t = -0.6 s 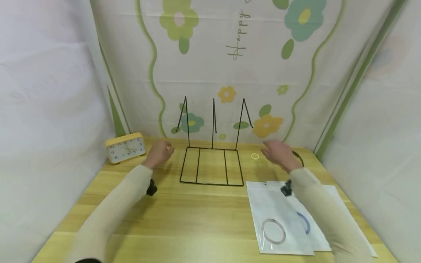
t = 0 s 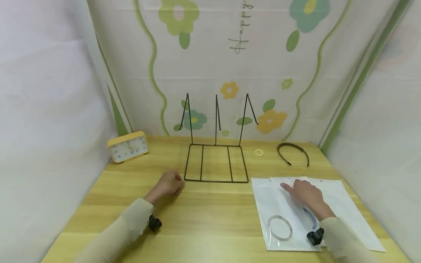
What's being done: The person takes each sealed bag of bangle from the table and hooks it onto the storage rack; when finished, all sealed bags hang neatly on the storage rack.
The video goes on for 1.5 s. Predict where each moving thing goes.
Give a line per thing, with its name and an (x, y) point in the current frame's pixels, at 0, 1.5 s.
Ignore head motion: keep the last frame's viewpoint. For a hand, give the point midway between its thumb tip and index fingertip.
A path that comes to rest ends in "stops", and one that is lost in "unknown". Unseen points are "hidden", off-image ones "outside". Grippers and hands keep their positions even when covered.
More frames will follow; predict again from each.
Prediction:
right hand: (290, 188) (283, 178)

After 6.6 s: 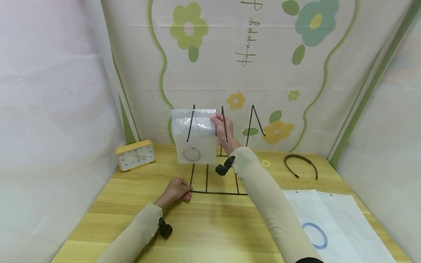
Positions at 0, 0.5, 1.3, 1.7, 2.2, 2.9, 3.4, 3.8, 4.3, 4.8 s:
sealed bag with blue bangle: (318, 224) (318, 224) (318, 224) (318, 224) (318, 224) (311, 225) (303, 214) (300, 207) (277, 186) (250, 170)
right hand: (210, 116) (210, 112) (223, 125) (249, 155) (317, 195) (317, 201) (315, 190) (319, 180) (309, 169) (277, 157)

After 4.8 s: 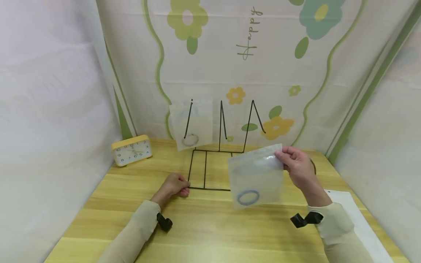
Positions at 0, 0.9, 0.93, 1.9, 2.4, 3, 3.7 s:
sealed bag with blue bangle: (257, 176) (224, 167) (224, 166) (223, 146) (222, 136) (223, 129) (223, 128)
right hand: (278, 155) (247, 143) (247, 143) (243, 124) (240, 112) (239, 110) (239, 106)

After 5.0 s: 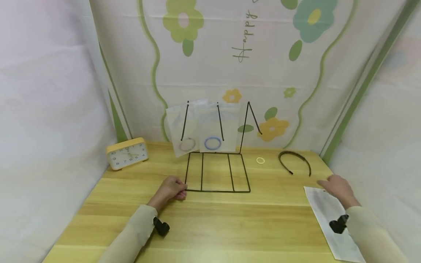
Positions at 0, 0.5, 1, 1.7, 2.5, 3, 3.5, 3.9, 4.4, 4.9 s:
sealed bag with clear bangle: (335, 221) (335, 221) (339, 224) (339, 218) (307, 198) (282, 181) (260, 170) (258, 164) (258, 158) (253, 145)
right hand: (326, 185) (344, 207) (346, 208) (358, 194) (325, 168) (303, 160) (283, 146) (283, 142) (281, 137) (275, 124)

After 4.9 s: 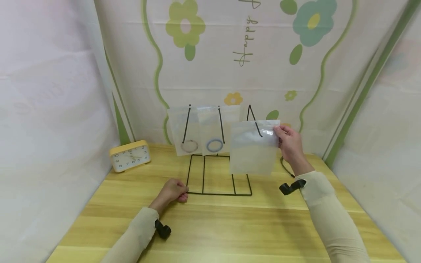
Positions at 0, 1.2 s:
sealed bag with clear bangle: (254, 148) (249, 131)
right hand: (276, 126) (268, 110)

